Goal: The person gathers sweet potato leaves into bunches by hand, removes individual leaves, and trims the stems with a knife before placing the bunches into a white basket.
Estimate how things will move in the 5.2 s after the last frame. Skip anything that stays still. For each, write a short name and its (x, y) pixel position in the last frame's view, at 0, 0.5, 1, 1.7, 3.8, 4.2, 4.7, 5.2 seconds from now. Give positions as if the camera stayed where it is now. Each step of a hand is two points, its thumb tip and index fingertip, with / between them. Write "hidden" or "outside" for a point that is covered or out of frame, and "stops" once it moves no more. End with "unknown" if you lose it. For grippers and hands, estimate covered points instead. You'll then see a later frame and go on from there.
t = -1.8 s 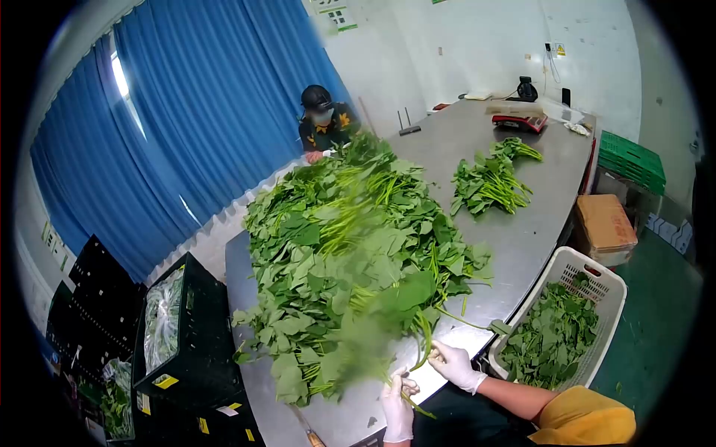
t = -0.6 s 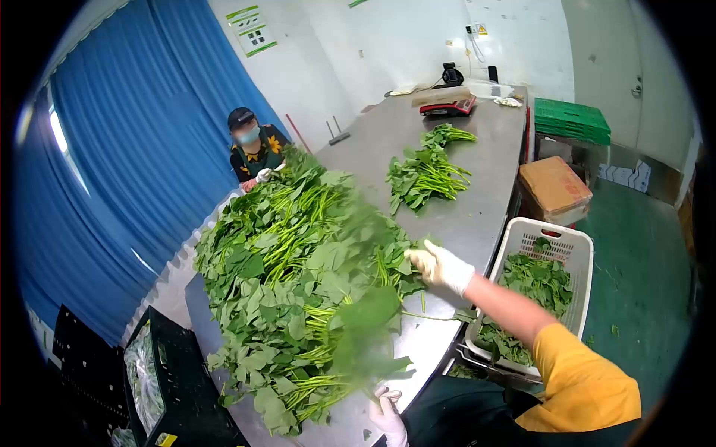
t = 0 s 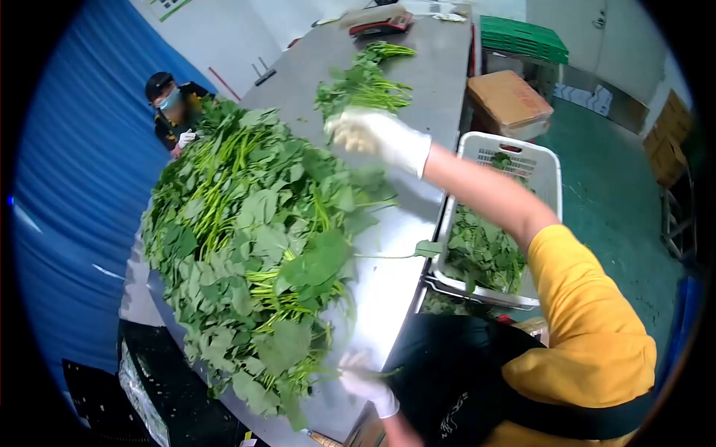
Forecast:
bunch of sweet potato leaves: (293, 355) (298, 361) (297, 351) (304, 345) (256, 365) (269, 356) (267, 348) (249, 377)
left hand: (340, 370)/(348, 355) (339, 374)/(348, 354) (346, 370)/(353, 353) (347, 364)/(353, 350) (311, 380)/(299, 372) (320, 337)/(311, 321) (303, 335)/(303, 330) (269, 379)/(271, 370)
right hand: (347, 122)/(331, 130) (378, 283)/(375, 279) (380, 284)/(375, 281) (370, 283)/(364, 285) (391, 142)/(391, 149) (329, 300)/(331, 296) (433, 200)/(414, 213) (387, 235)/(370, 238)

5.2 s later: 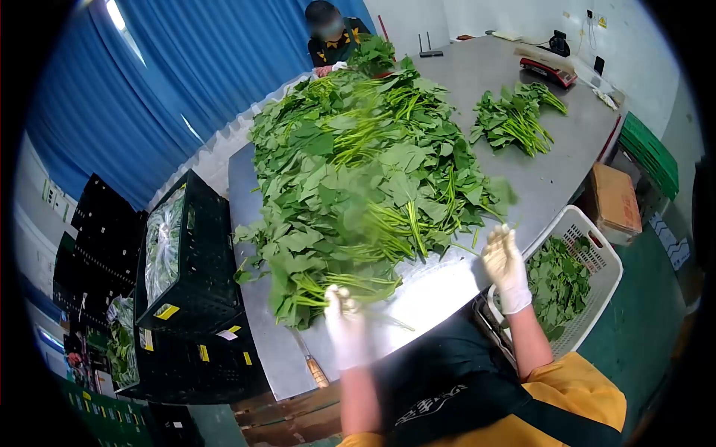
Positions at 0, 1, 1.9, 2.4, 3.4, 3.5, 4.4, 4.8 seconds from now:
bunch of sweet potato leaves: (319, 279) (352, 263) (379, 238) (390, 233) (337, 279) (331, 285) (331, 281) (319, 271)
left hand: (336, 291)/(343, 285) (396, 268)/(389, 255) (404, 272)/(405, 264) (419, 277)/(418, 270) (370, 287)/(374, 282) (374, 289)/(376, 286) (376, 285)/(380, 281) (377, 297)/(383, 283)
right hand: (501, 236)/(486, 232) (430, 279)/(428, 276) (547, 198)/(540, 191) (497, 243)/(488, 244) (448, 235)/(445, 231) (429, 232)/(431, 226) (452, 243)/(436, 245) (497, 229)/(493, 214)

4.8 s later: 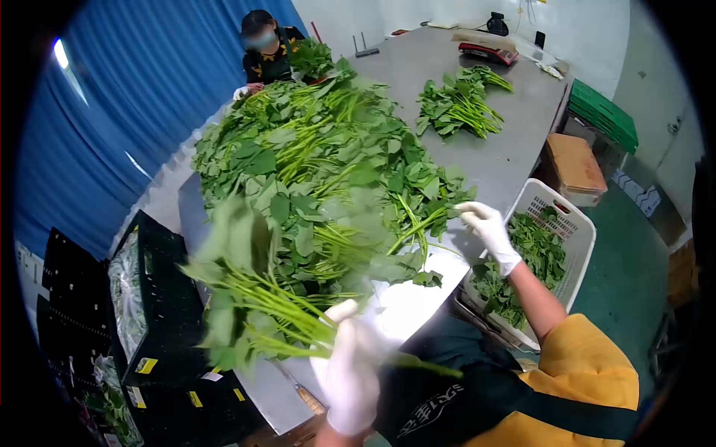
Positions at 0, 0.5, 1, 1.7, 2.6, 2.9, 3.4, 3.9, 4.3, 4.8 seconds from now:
bunch of sweet potato leaves: (280, 307) (329, 294) (256, 321) (300, 326) (291, 315) (309, 299) (322, 281) (279, 319) (282, 325) (306, 295)
leafy sweet potato stem: hidden hidden hidden (397, 184) (380, 198) (345, 234) hidden hidden hidden hidden
left hand: (350, 323)/(353, 306) outside/(431, 405) (301, 326)/(302, 315) (332, 322)/(342, 314) (344, 308)/(348, 297) (363, 294)/(361, 283) (376, 293)/(376, 287) (310, 313)/(312, 309) (319, 316)/(317, 308) (364, 294)/(358, 288)
right hand: (462, 219)/(455, 204) (533, 199)/(531, 193) (408, 223)/(393, 216) (433, 229)/(427, 225) (391, 269)/(391, 270) (389, 300)/(384, 294) (383, 309)/(379, 310) (443, 237)/(425, 235) (380, 262)/(379, 268) (407, 308)/(402, 314)

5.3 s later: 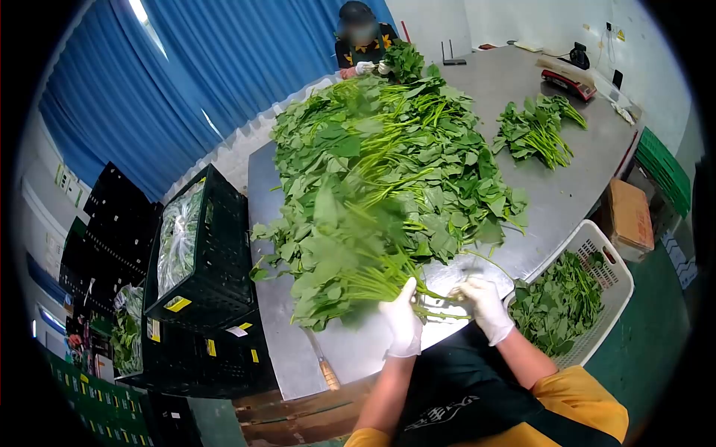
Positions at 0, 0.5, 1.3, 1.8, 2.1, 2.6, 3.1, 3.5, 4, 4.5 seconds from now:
bunch of sweet potato leaves: (358, 268) (361, 270) (316, 296) (342, 288) (306, 306) (301, 315) (303, 309) (320, 297) (350, 291) (315, 300)
leafy sweet potato stem: hidden hidden hidden hidden hidden (378, 202) (364, 205) (328, 262) hidden hidden
left hand: (411, 284)/(404, 278) (407, 291)/(405, 287) (357, 293)/(364, 291) (389, 305)/(393, 298) (341, 306)/(352, 301) (338, 312)/(343, 307) (354, 307)/(348, 302) (375, 306)/(369, 296) (399, 305)/(391, 295) (361, 299)/(348, 292)
right hand: (465, 288)/(459, 285) (417, 296)/(415, 297) (399, 245)/(402, 236) (413, 310)/(412, 303) (508, 257)/(500, 243) (423, 196)/(430, 195) (431, 259)/(424, 272) (426, 299)/(424, 311) (412, 319)/(410, 314) (552, 265)/(530, 250)

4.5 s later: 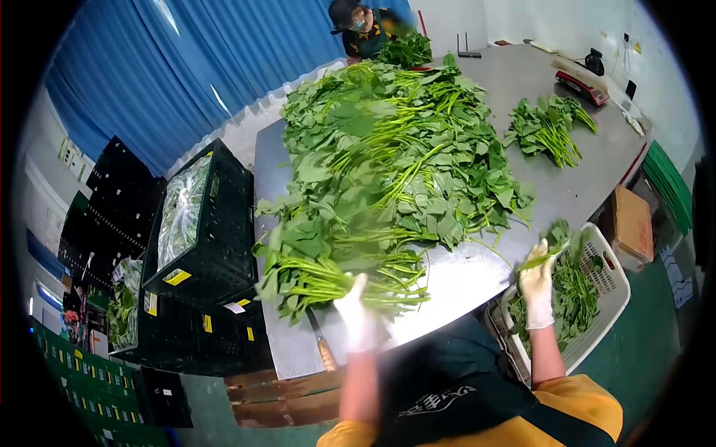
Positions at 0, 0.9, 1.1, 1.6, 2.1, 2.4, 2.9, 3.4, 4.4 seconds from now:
bunch of sweet potato leaves: (319, 277) (341, 270) (356, 261) (360, 262) (290, 293) (307, 293) (309, 293) (344, 261) (314, 287)
left hand: (366, 278)/(353, 271) (390, 285)/(391, 267) (409, 272)/(405, 264) (416, 283)/(407, 275) (331, 291)/(321, 282) (340, 294)/(339, 290) (347, 284)/(345, 280) (389, 274)/(386, 265) (341, 294)/(340, 289)
right hand: (556, 261)/(535, 243) (441, 239)/(435, 244) (435, 282)/(429, 284) (430, 304)/(424, 299) (545, 252)/(531, 235) (420, 241)/(418, 231) (420, 234)/(426, 230) (430, 286)/(434, 285) (446, 259)/(441, 244)

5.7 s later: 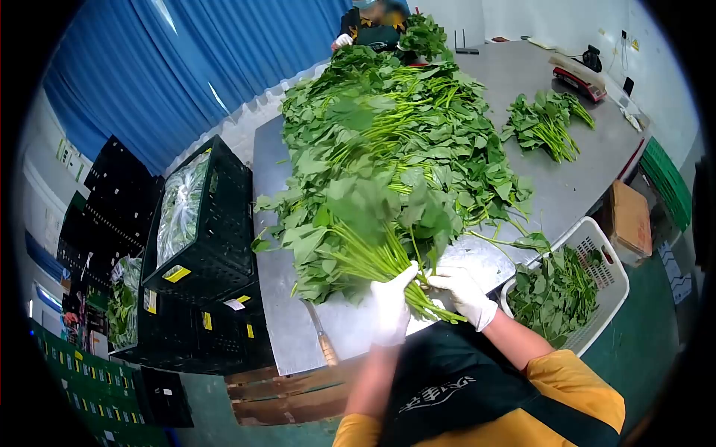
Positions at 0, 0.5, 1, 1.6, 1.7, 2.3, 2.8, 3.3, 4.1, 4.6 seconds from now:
bunch of sweet potato leaves: (364, 246) (289, 287) (300, 296) (271, 321) (277, 315) (324, 275) (287, 299) (298, 289) (347, 254) (317, 257)
leafy sweet potato stem: hidden hidden hidden (347, 224) (360, 194) hidden hidden hidden hidden hidden
left hand: (415, 269)/(407, 260) (333, 290)/(327, 281) (345, 302)/(340, 296) (311, 311)/(310, 312) (319, 306)/(320, 305) (381, 288)/(375, 276) (325, 303)/(315, 292) (335, 295)/(333, 285) (392, 277)/(382, 262) (358, 281)/(356, 268)
right hand: (431, 283)/(425, 280) (538, 233)/(513, 222) (431, 262)/(425, 256) (396, 251)/(395, 258) (398, 253)/(395, 263) (438, 278)/(433, 282) (405, 263)/(410, 250) (409, 239)/(408, 243) (407, 293)/(407, 284) (530, 238)/(503, 226)

